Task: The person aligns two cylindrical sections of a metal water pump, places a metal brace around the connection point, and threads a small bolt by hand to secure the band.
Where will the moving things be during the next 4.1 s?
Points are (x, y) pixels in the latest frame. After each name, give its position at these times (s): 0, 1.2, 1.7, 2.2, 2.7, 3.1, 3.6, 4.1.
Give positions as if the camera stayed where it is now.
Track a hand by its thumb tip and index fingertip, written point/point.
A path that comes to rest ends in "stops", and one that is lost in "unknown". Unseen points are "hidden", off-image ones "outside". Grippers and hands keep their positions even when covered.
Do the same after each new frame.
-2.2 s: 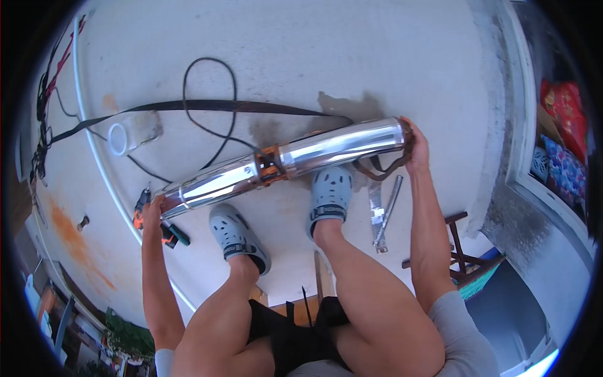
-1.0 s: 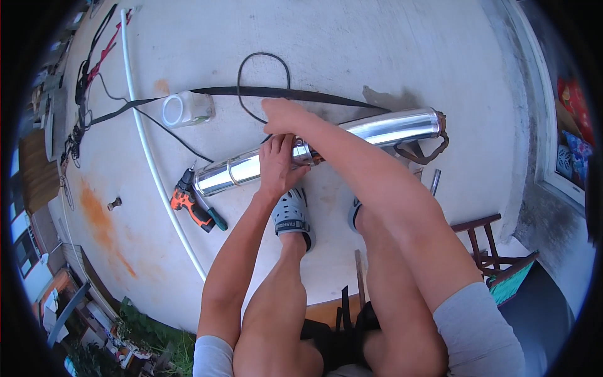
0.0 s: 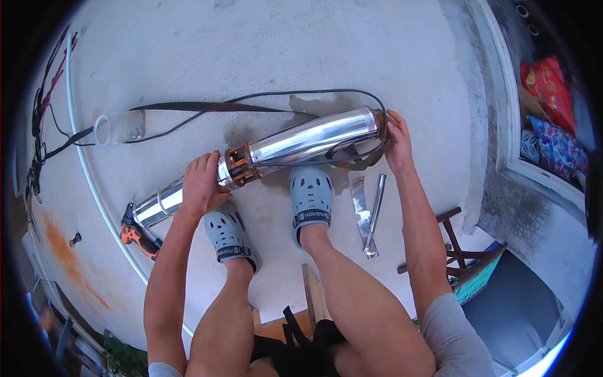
thin black power cable: (316, 91) (323, 95) (326, 94) stops
right hand: (389, 124)/(385, 113) (380, 113)/(368, 113) (381, 115)/(369, 116) (378, 112)/(366, 118) (376, 112)/(366, 116) (372, 110)/(364, 119) (371, 114)/(363, 119) (369, 110)/(362, 114)

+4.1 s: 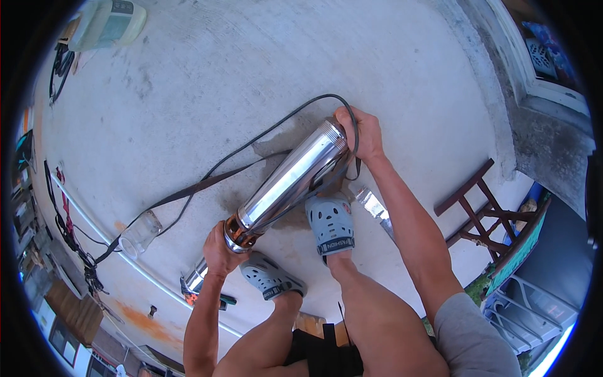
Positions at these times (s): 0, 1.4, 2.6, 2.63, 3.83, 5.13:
stainless steel cylindrical water pump: (252, 219) (252, 221) (253, 220) (253, 220) (259, 213) (271, 207)
thin black power cable: (296, 110) (293, 113) (291, 114) (291, 114) (281, 116) (285, 107)
right hand: (339, 113)/(337, 116) (342, 111)/(339, 118) (344, 111)/(343, 119) (344, 111)/(343, 118) (351, 93)/(349, 102) (366, 87)/(361, 98)

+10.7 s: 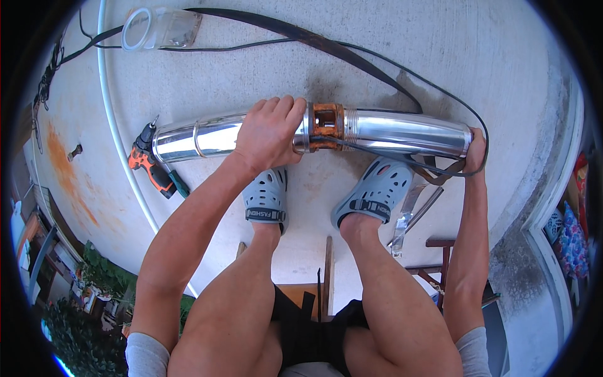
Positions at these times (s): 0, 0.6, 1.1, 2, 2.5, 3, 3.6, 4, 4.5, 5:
stainless steel cylindrical water pump: (332, 126) (333, 130) (335, 135) (328, 126) (328, 125) (327, 129) (329, 129) (329, 127) (327, 127) (313, 151)
thin black power cable: (409, 71) (409, 68) (408, 74) (410, 76) (410, 76) (408, 76) (409, 77) (407, 75) (407, 76) (426, 83)
left hand: (294, 145)/(301, 104) (295, 149)/(302, 107) (294, 154)/(304, 111) (293, 142)/(301, 102) (293, 143)/(300, 101) (292, 146)/(301, 104) (295, 147)/(301, 105) (300, 146)/(300, 105) (295, 150)/(301, 101) (278, 172)/(279, 116)
right hand: (473, 127)/(460, 126) (474, 130)/(463, 127) (476, 137)/(466, 131) (472, 125)/(458, 124) (473, 122)/(461, 124) (469, 123)/(459, 128) (469, 121)/(457, 127) (473, 128)/(462, 126) (477, 137)/(465, 128) (527, 186)/(522, 160)

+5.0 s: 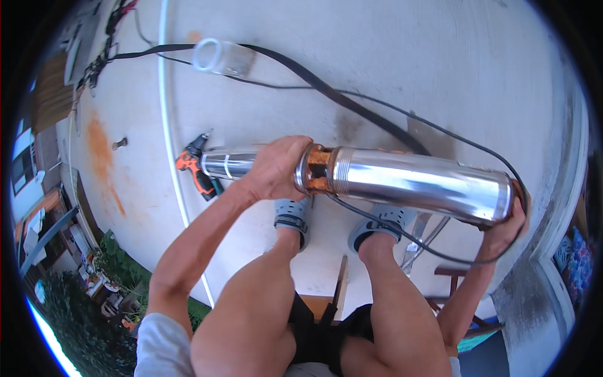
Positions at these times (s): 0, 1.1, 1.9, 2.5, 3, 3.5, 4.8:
stainless steel cylindrical water pump: (337, 172) (136, 249) (175, 180) (191, 110) (203, 87) (188, 91) (188, 88)
left hand: (309, 187)/(314, 144) (205, 214)/(168, 180) (208, 193)/(175, 167) (204, 173)/(187, 130) (191, 177)/(190, 111) (175, 181)/(181, 114) (173, 180)/(179, 112)

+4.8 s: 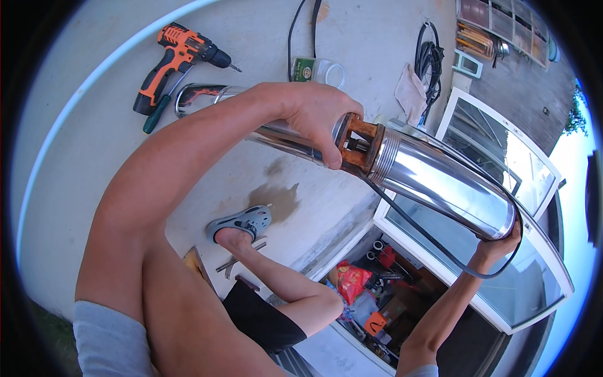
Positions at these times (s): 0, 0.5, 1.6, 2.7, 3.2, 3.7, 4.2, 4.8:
stainless steel cylindrical water pump: (366, 147) (366, 147) (359, 161) (360, 243) (352, 272) (367, 283) outside (389, 329)
thin black power cable: (471, 271) (480, 255) (390, 135) (437, 287) (407, 324) (390, 355) outside outside
left hand: (330, 169)/(348, 130) (331, 166)/(345, 123) (320, 175)/(339, 136) (216, 193)/(282, 149) (248, 208)/(269, 154) (259, 227)/(272, 172) (257, 282)/(242, 225) (363, 339)/(435, 304)
right hand: (517, 225)/(510, 207) (520, 213)/(512, 200) (509, 236)/(500, 219) (464, 307)/(472, 285) (429, 343)/(442, 332) (458, 363)/(470, 346) (438, 371)/(477, 351) (396, 362)/(468, 329)

